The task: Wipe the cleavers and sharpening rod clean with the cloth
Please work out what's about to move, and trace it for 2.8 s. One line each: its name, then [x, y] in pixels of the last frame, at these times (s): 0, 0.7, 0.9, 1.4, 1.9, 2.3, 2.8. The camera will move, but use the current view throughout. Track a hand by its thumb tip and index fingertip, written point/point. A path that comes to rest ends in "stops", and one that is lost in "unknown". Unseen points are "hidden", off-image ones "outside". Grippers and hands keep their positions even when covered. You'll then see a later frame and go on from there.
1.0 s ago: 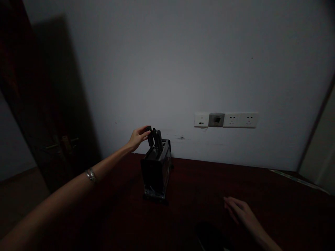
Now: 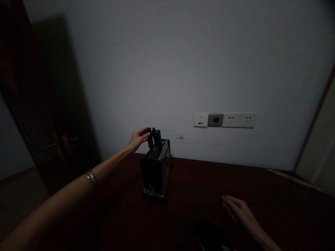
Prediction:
left hand: [150, 134]/[151, 129] [151, 135]/[151, 131] [151, 135]/[151, 131] [150, 136]/[151, 131] [150, 137]/[150, 131] [146, 135]/[146, 128] [147, 129]/[152, 120]

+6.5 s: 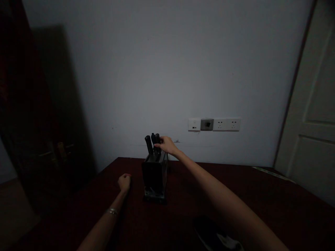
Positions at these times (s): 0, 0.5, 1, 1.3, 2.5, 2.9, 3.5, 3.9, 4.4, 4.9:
broad steel cleaver with black handle: [158, 144] [158, 142] [157, 144] [157, 139] [163, 120] [174, 128] [191, 142] [211, 159] [209, 171] [211, 181]
right hand: [154, 143]/[156, 143] [153, 136]/[156, 137] [153, 130]/[156, 130] [153, 124]/[155, 124] [160, 100]/[163, 98] unknown

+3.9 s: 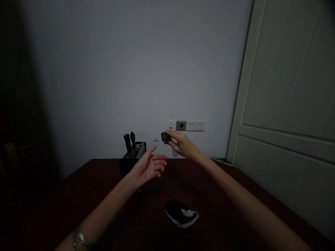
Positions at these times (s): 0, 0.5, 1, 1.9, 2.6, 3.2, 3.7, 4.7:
broad steel cleaver with black handle: [172, 146] [170, 155] [171, 161] [174, 160] [178, 164] [184, 168] [184, 174] [182, 178]
black and white cloth: [181, 213] [181, 213] [181, 213] [181, 213] [186, 217] [178, 214] [159, 182] [174, 162]
left hand: [156, 147]/[167, 158] [162, 159]/[173, 172] [170, 170]/[174, 179] [188, 191]/[184, 193] [183, 229]/[187, 204] [176, 218]/[179, 209] [157, 178]/[159, 175] [178, 151]/[181, 151]
right hand: [167, 142]/[162, 136] [169, 167]/[161, 160] [173, 174]/[164, 166] [176, 160]/[171, 173] [185, 165]/[182, 176] [192, 173]/[194, 184] [192, 178]/[194, 189] [188, 178]/[191, 190]

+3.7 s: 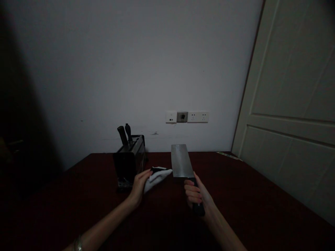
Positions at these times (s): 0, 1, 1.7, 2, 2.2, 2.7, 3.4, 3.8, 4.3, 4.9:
broad steel cleaver with black handle: [183, 169] [181, 173] [182, 173] [184, 176] [184, 177] [183, 179] [180, 181] [180, 179] [183, 177] [183, 176]
black and white cloth: [157, 176] [174, 156] [173, 155] [176, 159] [175, 159] [181, 171] [176, 158] [176, 157] [177, 156] [179, 154]
left hand: [153, 173]/[155, 170] [177, 143]/[181, 143] [179, 151]/[182, 146] [185, 162]/[186, 150] [185, 161]/[186, 151] [191, 177]/[194, 164] [184, 161]/[186, 151] [185, 159]/[185, 148] unknown
right hand: [192, 173]/[195, 185] [188, 173]/[191, 187] [190, 172]/[191, 188] [192, 177]/[194, 192] [193, 179]/[194, 195] [192, 181]/[196, 196] [189, 182]/[193, 198] [190, 181]/[195, 199] [195, 183]/[198, 199] [193, 181]/[196, 199]

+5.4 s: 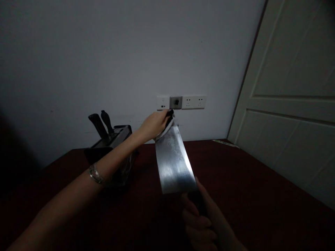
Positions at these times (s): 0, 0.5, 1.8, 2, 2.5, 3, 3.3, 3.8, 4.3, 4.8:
broad steel cleaver with black handle: [176, 171] [176, 172] [177, 171] [176, 178] [173, 177] [172, 178] [171, 178] [172, 168] [174, 176] [172, 179]
black and white cloth: [165, 124] [162, 136] [178, 174] [170, 152] [164, 142] [166, 148] [162, 142] [175, 182] [157, 141] [160, 144]
left hand: [169, 117]/[170, 117] [165, 139]/[172, 130] [177, 192]/[194, 180] [172, 168]/[184, 159] [167, 155]/[178, 145] [166, 160]/[178, 151] [163, 149]/[173, 141] [162, 205]/[191, 192] [158, 154]/[171, 145] [159, 159]/[172, 151]
right hand: [195, 181]/[198, 211] [193, 181]/[195, 210] [191, 179]/[197, 207] [189, 182]/[194, 209] [191, 187]/[193, 214] [188, 187]/[192, 214] [186, 187]/[190, 217] [192, 189]/[193, 218] [189, 188]/[193, 220] [189, 192]/[194, 220]

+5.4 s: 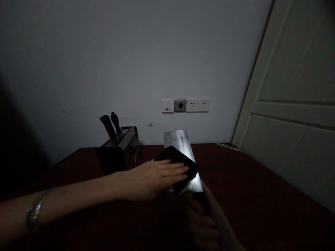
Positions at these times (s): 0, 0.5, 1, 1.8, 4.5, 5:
black and white cloth: [175, 168] [168, 152] [159, 142] [162, 156] hidden hidden
left hand: [165, 186]/[188, 178] [159, 167]/[177, 159] [148, 152]/[169, 148] [149, 173]/[172, 168] unknown
right hand: [197, 187]/[201, 212] [195, 185]/[202, 213] [195, 187]/[201, 216] [194, 187]/[200, 213] [193, 182]/[193, 207] [192, 181]/[189, 205]

